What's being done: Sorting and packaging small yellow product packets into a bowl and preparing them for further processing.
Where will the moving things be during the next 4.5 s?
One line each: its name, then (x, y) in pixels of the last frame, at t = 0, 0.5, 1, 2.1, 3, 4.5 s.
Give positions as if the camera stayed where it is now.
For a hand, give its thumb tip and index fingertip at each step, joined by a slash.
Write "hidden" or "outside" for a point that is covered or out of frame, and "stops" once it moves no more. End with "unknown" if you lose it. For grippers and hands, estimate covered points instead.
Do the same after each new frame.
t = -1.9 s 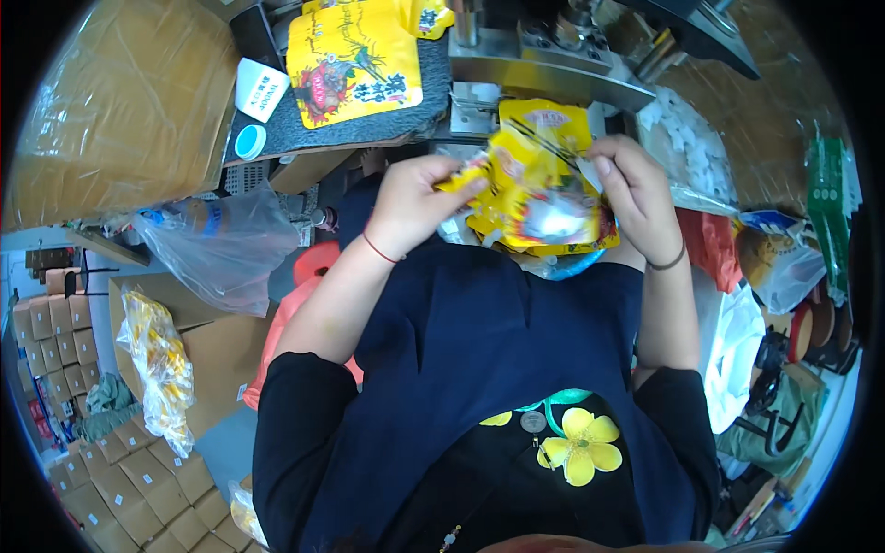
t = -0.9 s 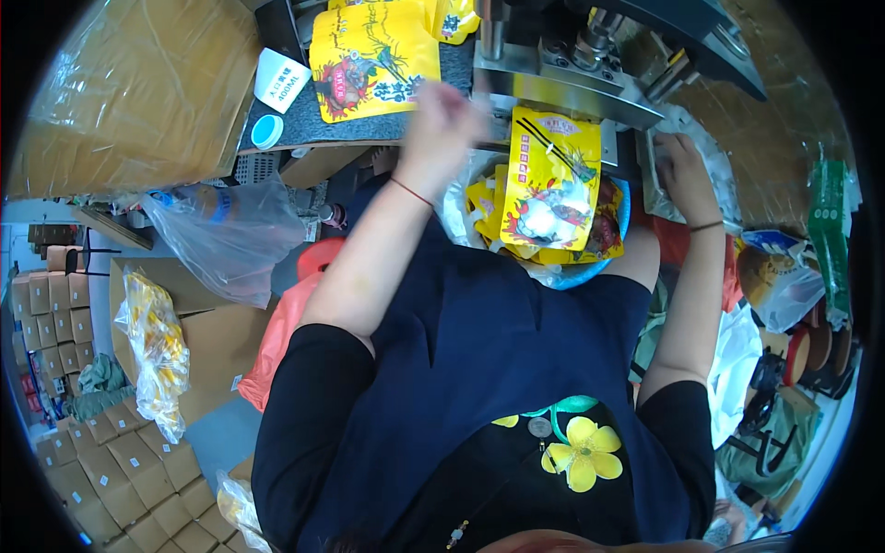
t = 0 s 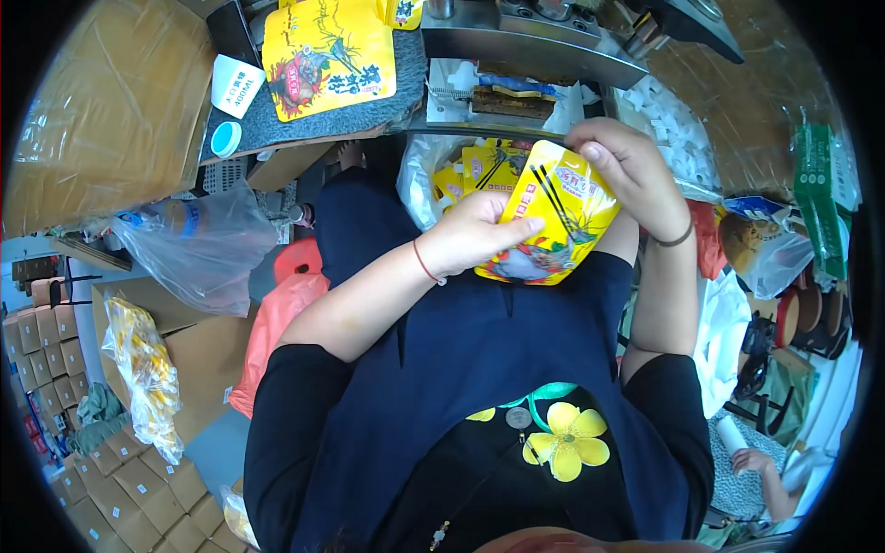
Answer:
yellow printed pouch: (549, 216) (515, 164) (515, 164) hidden hidden hidden
yellow printed pouch: (329, 55) (329, 55) (451, 141) (531, 178) (552, 135) hidden
yellow printed pouch: hidden hidden (333, 55) (333, 55) (494, 179) (514, 162)
yellow printed pouch: hidden hidden hidden hidden (341, 54) (440, 137)
white plastic spout: hidden hidden (574, 172) (539, 98) hidden hidden
left hand: (539, 226)/(545, 223) (465, 119)/(454, 101) (436, 158)/(432, 159) (524, 190)/(534, 176) (480, 195)/(467, 188) (423, 157)/(422, 156)
right hand: (591, 138)/(584, 131) (646, 157)/(648, 147) (591, 152)/(591, 150) (656, 134)/(659, 117) (604, 168)/(591, 152) (573, 162)/(565, 157)

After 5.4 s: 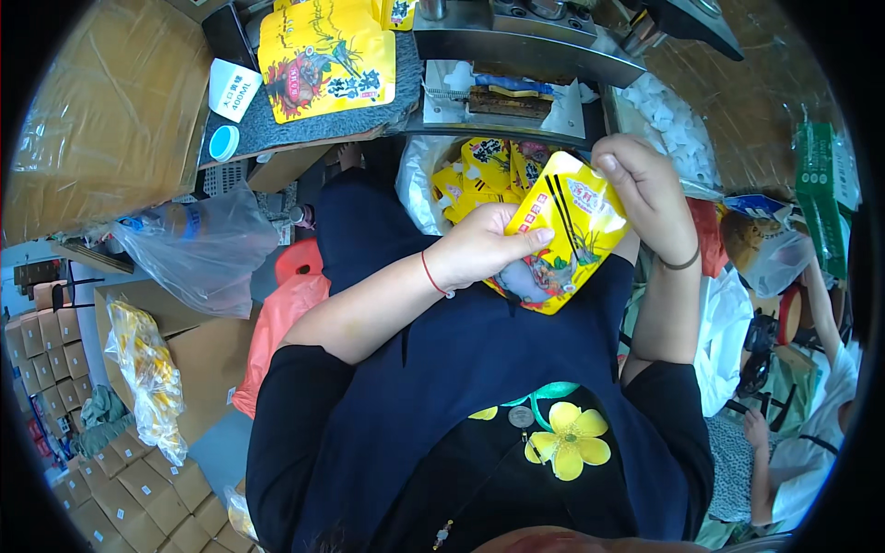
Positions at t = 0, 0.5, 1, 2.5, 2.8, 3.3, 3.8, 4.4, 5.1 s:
yellow printed pouch: (556, 232) (515, 159) (512, 159) hidden hidden hidden hidden hidden hidden
yellow printed pouch: (328, 58) (328, 58) (390, 112) (516, 156) (516, 156) hidden hidden hidden hidden
yellow printed pouch: hidden hidden (321, 54) (320, 50) (430, 123) (548, 231) (513, 159) (523, 157) hidden
yellow printed pouch: hidden hidden hidden hidden (325, 55) (325, 55) (325, 55) (473, 163) (514, 158)
white plastic spout: hidden hidden hidden hidden hidden hidden (616, 167) (550, 134) hidden
left hand: (552, 235)/(557, 235) (507, 156)/(510, 138) (386, 141)/(392, 134) (384, 89)/(360, 56) (401, 149)/(403, 139) (536, 220)/(544, 224) (483, 121)/(481, 109) (468, 174)/(456, 176) (516, 147)/(525, 139)
right hand: (603, 155)/(599, 156) (641, 141)/(636, 124) (619, 156)/(617, 150) (654, 132)/(659, 115) (651, 129)/(650, 118) (585, 164)/(576, 155) (609, 179)/(619, 158) (549, 140)/(554, 129) (642, 153)/(643, 149)

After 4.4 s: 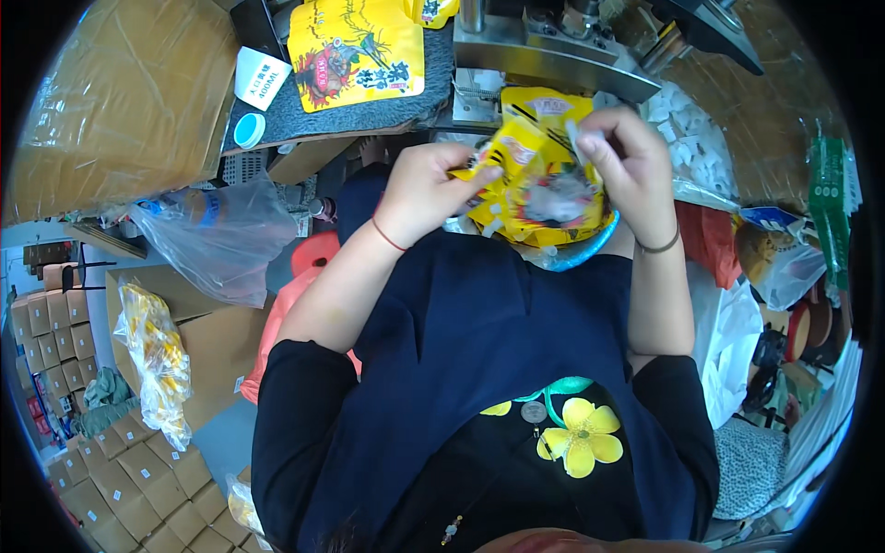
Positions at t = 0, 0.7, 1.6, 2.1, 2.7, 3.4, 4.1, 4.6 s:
yellow printed pouch: (501, 163) (540, 160) hidden hidden hidden hidden hidden hidden
yellow printed pouch: (355, 50) (355, 50) (555, 185) (539, 157) (537, 161) hidden hidden hidden
yellow printed pouch: hidden hidden (356, 50) (356, 50) (455, 132) (547, 174) (542, 161) hidden
yellow printed pouch: hidden hidden hidden hidden (359, 50) (359, 50) (428, 97) (560, 210)
white plastic spout: hidden hidden hidden hidden (595, 162) (564, 97) hidden hidden
left hand: (495, 173)/(482, 175) (542, 149)/(550, 142) (542, 199)/(538, 199) (543, 158)/(552, 150) (438, 146)/(436, 141) (549, 184)/(557, 171) (414, 126)/(416, 116) (556, 209)/(560, 209)
right hand: (576, 144)/(580, 133) (663, 162)/(664, 158) (595, 135)/(591, 126) (674, 155)/(667, 134) (615, 153)/(608, 145) (669, 138)/(662, 117) (672, 135)/(670, 123) (604, 141)/(594, 136)

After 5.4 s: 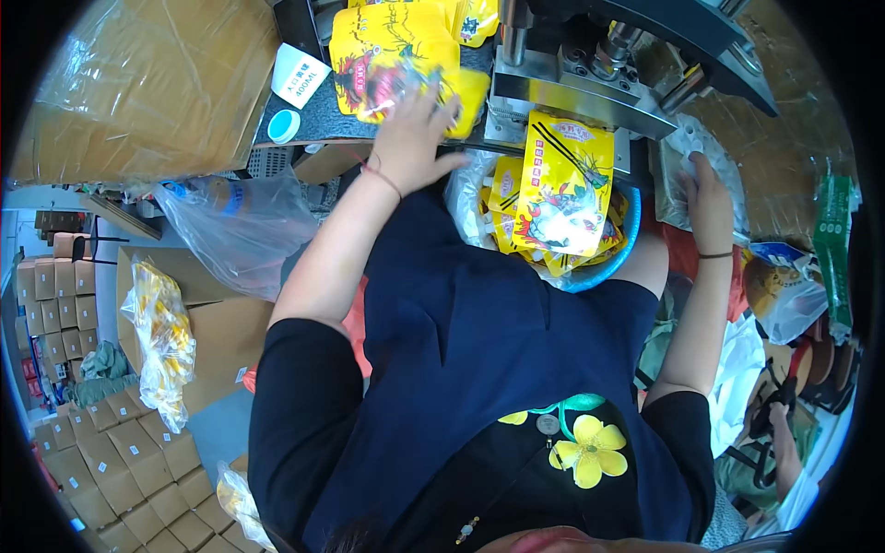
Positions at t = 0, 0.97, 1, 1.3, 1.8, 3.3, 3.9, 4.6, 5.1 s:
yellow printed pouch: (412, 86) (572, 213) (569, 202) (568, 182) (568, 182) hidden hidden hidden hidden
yellow printed pouch: hidden (394, 57) (394, 57) (394, 57) (521, 169) (591, 147) hidden hidden hidden
yellow printed pouch: hidden hidden hidden hidden (396, 61) (555, 184) (564, 180) (562, 186) hidden
yellow printed pouch: hidden hidden hidden hidden hidden (399, 58) (399, 58) (508, 152) (587, 235)
white plastic spout: hidden hidden hidden (654, 185) (594, 186) hidden hidden hidden hidden
white plastic spout: hidden hidden hidden hidden hidden hidden hidden (604, 187) (621, 175)
left hand: (452, 141)/(454, 100) (572, 218)/(583, 207) (569, 202)/(581, 190) (503, 109)/(482, 102) (500, 187)/(489, 181) (535, 201)/(524, 198) (564, 186)/(573, 174) (492, 173)/(481, 174) (578, 249)/(585, 245)
right hand: (688, 173)/(695, 157) (673, 169)/(675, 157) (680, 172)/(684, 161) (657, 192)/(652, 168) (604, 181)/(602, 173) (612, 164)/(611, 157) (683, 186)/(680, 168) (623, 187)/(623, 182) (653, 164)/(653, 150)

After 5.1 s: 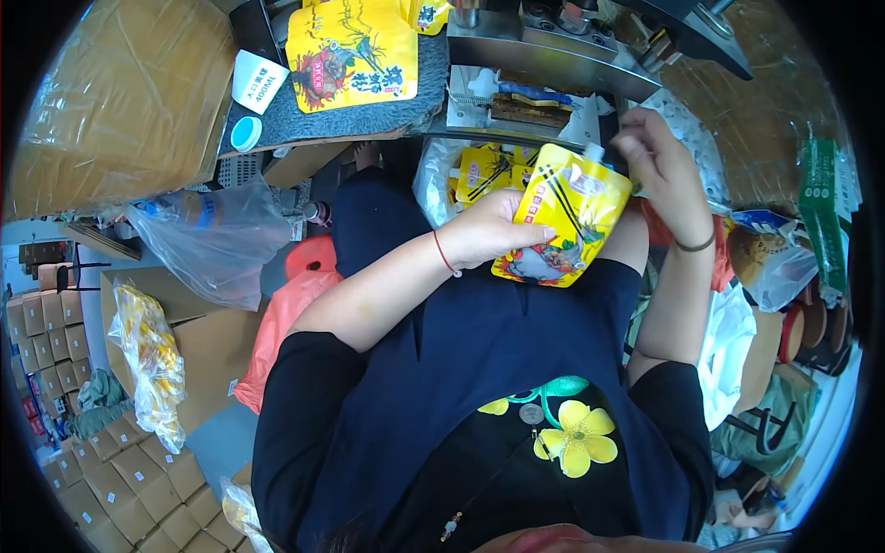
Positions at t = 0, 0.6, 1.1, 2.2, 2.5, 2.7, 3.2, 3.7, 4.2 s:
yellow printed pouch: (561, 217) (532, 162) (532, 162) hidden hidden hidden hidden hidden hidden
yellow printed pouch: (351, 54) (351, 51) (479, 153) (535, 168) (535, 168) hidden hidden hidden hidden
yellow printed pouch: hidden hidden (353, 51) (350, 53) (428, 112) (509, 153) (555, 215) (562, 237) (543, 232)
white plastic spout: hidden hidden hidden (611, 165) (569, 164) (547, 120) (556, 138) (562, 152) (568, 164)
left hand: (553, 232)/(561, 227) (401, 90)/(369, 53) (474, 172)/(457, 177) (402, 74)/(372, 44) (410, 146)/(410, 126) (468, 178)/(474, 163) (549, 216)/(555, 214) (558, 237)/(564, 237) (538, 247)/(551, 231)
right hand: (626, 140)/(626, 126) (659, 143)/(663, 122) (629, 159)/(631, 139) (614, 175)/(604, 160) (580, 162)/(576, 156) (556, 137)/(556, 120) (599, 152)/(597, 143) (604, 173)/(602, 166) (629, 127)/(619, 103)

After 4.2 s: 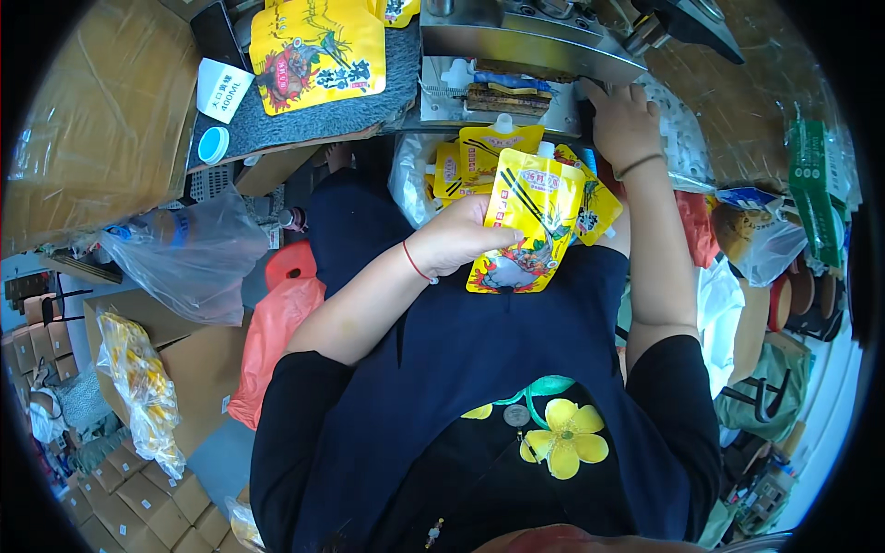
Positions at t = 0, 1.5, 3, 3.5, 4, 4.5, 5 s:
yellow printed pouch: (318, 53) (531, 208) hidden hidden hidden hidden hidden
yellow printed pouch: hidden (319, 57) (532, 203) (512, 156) (510, 156) hidden hidden
yellow printed pouch: hidden hidden (314, 52) (314, 52) (399, 112) (553, 215) (556, 227)
white plastic spout: hidden hidden hidden hidden hidden (572, 160) (595, 166)
left hand: (521, 238)/(533, 220) (528, 202)/(527, 208) (517, 201)/(520, 204) (510, 149)/(515, 138) (372, 136)/(379, 124) (541, 208)/(545, 209) (557, 221)/(556, 221)
right hand: (606, 108)/(593, 85) (565, 138)/(558, 126) (578, 149)/(571, 137) (631, 127)/(628, 120) (637, 143)/(640, 128) (580, 140)/(574, 140) (592, 159)/(591, 153)

